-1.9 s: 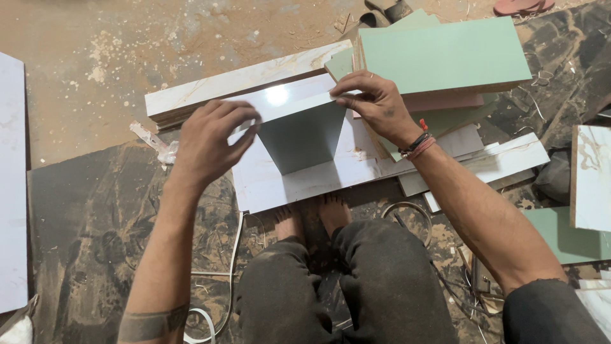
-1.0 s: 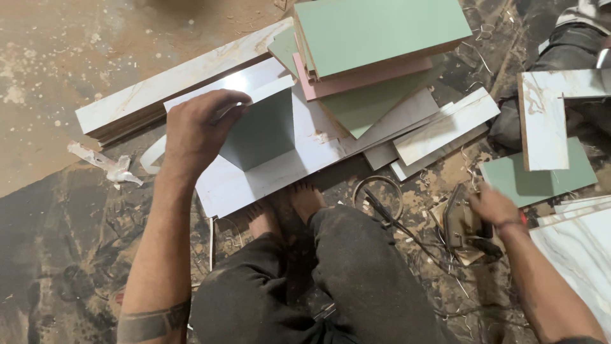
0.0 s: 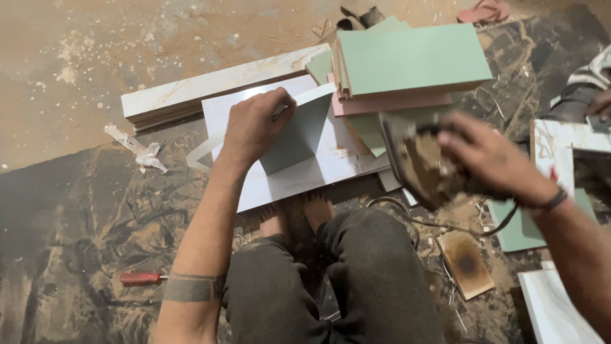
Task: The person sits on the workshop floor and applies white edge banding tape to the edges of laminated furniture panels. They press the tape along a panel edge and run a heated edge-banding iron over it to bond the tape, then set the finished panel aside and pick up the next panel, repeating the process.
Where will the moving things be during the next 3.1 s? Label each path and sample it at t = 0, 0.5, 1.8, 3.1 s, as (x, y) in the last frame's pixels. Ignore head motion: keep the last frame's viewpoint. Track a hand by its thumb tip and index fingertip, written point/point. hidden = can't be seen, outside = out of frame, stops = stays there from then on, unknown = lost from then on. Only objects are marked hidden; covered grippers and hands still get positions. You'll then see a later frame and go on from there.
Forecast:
green laminated panel: (298, 136) (286, 137) (270, 135) (243, 152)
electric iron: (430, 161) (339, 87) (321, 86) (237, 108)
white edge banding tape: (305, 96) (290, 99) (254, 106) (155, 178)
left hand: (291, 110)/(287, 106) (286, 105)/(281, 100) (237, 117)/(232, 107) (222, 106)/(223, 117)
right hand: (445, 139)/(437, 138) (325, 28)/(331, 29) (308, 29)/(323, 28) (230, 48)/(232, 45)

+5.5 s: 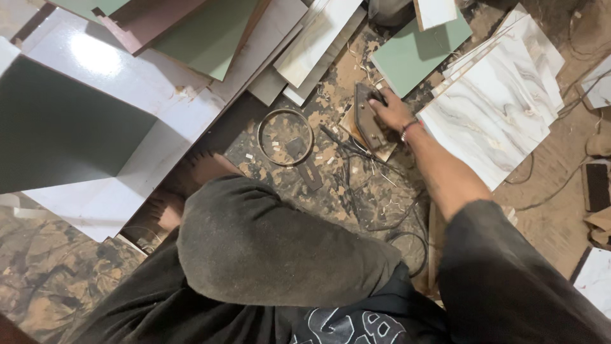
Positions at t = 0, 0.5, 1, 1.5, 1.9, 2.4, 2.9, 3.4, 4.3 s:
green laminated panel: hidden (36, 122) (0, 143) (49, 121) (56, 127) (13, 137) (49, 134) (35, 137) (33, 149)
electric iron: (370, 117) (341, 110) stops
right hand: (367, 98)/(372, 93) (208, 47)/(197, 19) (12, 86)/outside (37, 89)/(11, 46) (53, 97)/(41, 73) (68, 89)/(34, 57) (54, 99)/(40, 75) (9, 48)/(10, 60) (11, 53)/(33, 45)

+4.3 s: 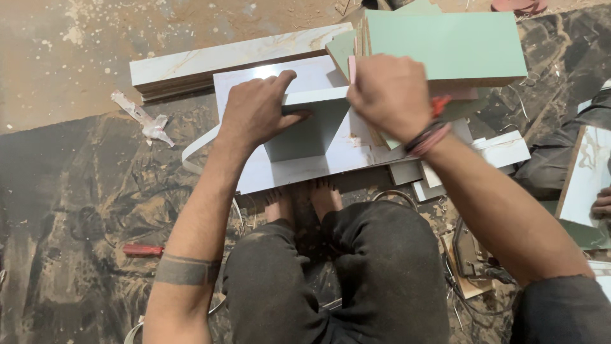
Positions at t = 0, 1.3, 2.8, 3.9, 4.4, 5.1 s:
green laminated panel: (307, 131) (293, 127) (338, 122) (290, 146) (309, 139) (309, 143)
electric iron: (473, 253) (473, 253) (473, 253) (473, 253) (473, 253) (464, 233)
white edge banding tape: (310, 97) (283, 101) (320, 108) (284, 135) (254, 138) (255, 146)
left hand: (308, 117)/(289, 76) (279, 122)/(271, 102) (299, 135)/(292, 118) (226, 149)/(223, 141) (308, 134)/(309, 130) (310, 138)/(311, 132)
right hand: (354, 86)/(365, 88) (320, 63)/(331, 62) (383, 93)/(383, 83) (343, 131)/(342, 121) (347, 132)/(349, 111) (466, 213)/(475, 212)

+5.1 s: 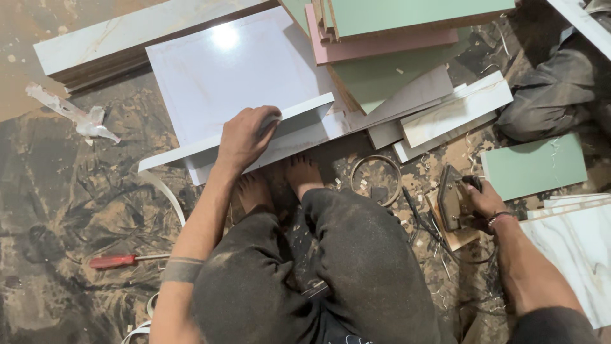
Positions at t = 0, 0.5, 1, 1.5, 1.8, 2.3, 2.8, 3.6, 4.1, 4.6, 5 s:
green laminated panel: (277, 129) (274, 130) (261, 134) (239, 143) (235, 145) (257, 134) (231, 152) (250, 142) (234, 151) (264, 128) (269, 125)
electric iron: (458, 201) (411, 158) (336, 103) (287, 119) (269, 121) (356, 89) (263, 129) (352, 90) (268, 119) (202, 149) (205, 145)
white edge banding tape: (210, 143) (206, 147) (201, 142) (232, 133) (230, 134) (251, 127) (159, 169) (230, 139) (203, 150) (153, 241) (158, 250)
left hand: (277, 123)/(277, 115) (273, 125)/(272, 113) (271, 120)/(269, 109) (225, 143)/(218, 136) (224, 143)/(217, 136) (242, 136)/(237, 129) (225, 149)/(218, 141) (179, 166)/(173, 159) (181, 167)/(175, 157) (155, 162)/(157, 159) (171, 159)/(170, 163)
right hand: (459, 177)/(467, 173) (418, 126)/(414, 130) (325, 58)/(336, 56) (265, 76)/(283, 71) (252, 84)/(267, 76) (350, 47)/(366, 43) (237, 95)/(257, 86) (337, 55)/(345, 51) (237, 93)/(251, 90) (150, 126)/(171, 111) (154, 124)/(174, 109)

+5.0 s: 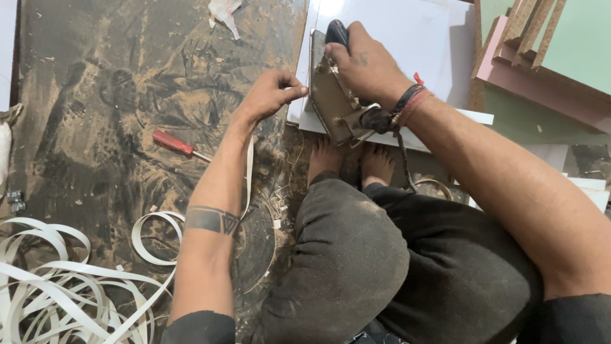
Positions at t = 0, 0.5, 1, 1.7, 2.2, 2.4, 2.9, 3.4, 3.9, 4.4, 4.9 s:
green laminated panel: (430, 111) (436, 109) (434, 111) (387, 116) (380, 124) (368, 122) (386, 121) (398, 110) (405, 114) (408, 111) (401, 114)
electric iron: (337, 92) (335, 91) (337, 93) (451, 110) (546, 197) (514, 262) (540, 272) stops
white edge banding tape: (250, 162) (257, 161) (280, 164) (351, 98) (378, 110) (370, 104) (386, 108) (389, 99) (381, 100) (388, 99) (382, 103)
left hand: (316, 87)/(306, 90) (321, 84)/(315, 87) (314, 79)/(315, 72) (322, 86)/(321, 84) (303, 95)/(304, 92) (295, 95)/(295, 91) (312, 93)/(315, 89) (325, 85)/(327, 85) (338, 91)/(341, 71) (365, 112)/(366, 66) (354, 108)/(345, 82)
right hand: (329, 45)/(349, 41) (326, 45)/(347, 41) (323, 45)/(345, 41) (443, 68)/(459, 67) (544, 167)/(541, 169) (512, 238)/(507, 240) (545, 229)/(555, 232) (434, 85)/(437, 79) (409, 71)/(408, 69) (439, 86)/(439, 96) (401, 71)/(412, 94)

